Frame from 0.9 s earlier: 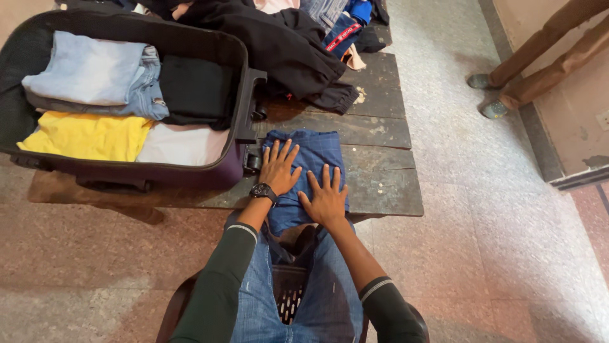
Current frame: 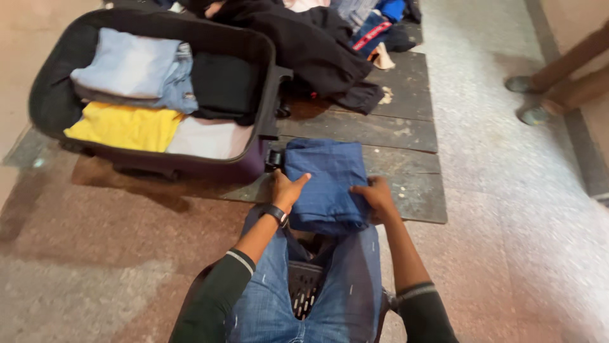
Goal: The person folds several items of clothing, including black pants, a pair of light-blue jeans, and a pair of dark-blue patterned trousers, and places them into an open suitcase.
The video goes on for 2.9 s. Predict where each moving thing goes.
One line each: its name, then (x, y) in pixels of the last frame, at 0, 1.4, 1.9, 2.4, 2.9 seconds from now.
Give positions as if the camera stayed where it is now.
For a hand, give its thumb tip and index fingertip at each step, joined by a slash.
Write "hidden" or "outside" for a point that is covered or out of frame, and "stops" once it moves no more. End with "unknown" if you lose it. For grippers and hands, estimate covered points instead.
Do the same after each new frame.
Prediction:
folded dark-blue patterned trousers: (326, 185) (196, 101) (208, 108) (208, 118) (194, 109)
left hand: (308, 178)/(282, 169) (166, 114)/(152, 91) (202, 155)/(202, 91) (205, 145)/(202, 97) (303, 148)/(308, 126)
right hand: (352, 189)/(369, 182) (226, 114)/(231, 105) (223, 136)/(226, 131) (227, 146)/(215, 106) (303, 155)/(318, 131)

